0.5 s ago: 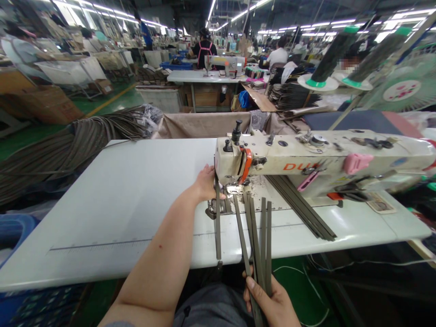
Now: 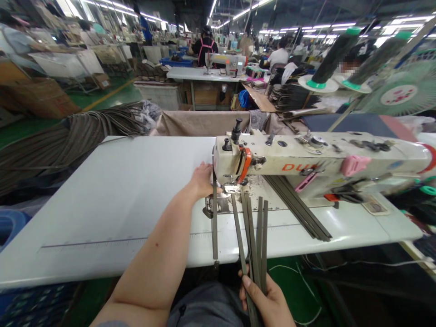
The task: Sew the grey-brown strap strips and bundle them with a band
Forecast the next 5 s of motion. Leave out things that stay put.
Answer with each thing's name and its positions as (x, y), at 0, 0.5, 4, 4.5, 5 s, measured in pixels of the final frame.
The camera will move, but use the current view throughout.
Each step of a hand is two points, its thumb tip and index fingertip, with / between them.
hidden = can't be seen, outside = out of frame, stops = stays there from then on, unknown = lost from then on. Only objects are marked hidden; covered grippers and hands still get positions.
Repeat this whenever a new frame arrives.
right hand: (243, 273)/(240, 274) (247, 271)/(242, 272) (251, 270)/(246, 273) (249, 269)/(248, 282) (246, 269)/(245, 267)

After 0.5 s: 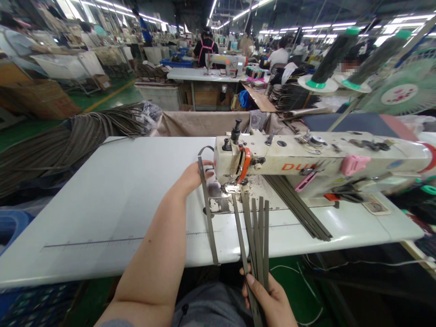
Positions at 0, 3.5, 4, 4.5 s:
right hand: (247, 271)/(242, 271) (251, 269)/(247, 272) (250, 268)/(249, 282) (246, 268)/(245, 266)

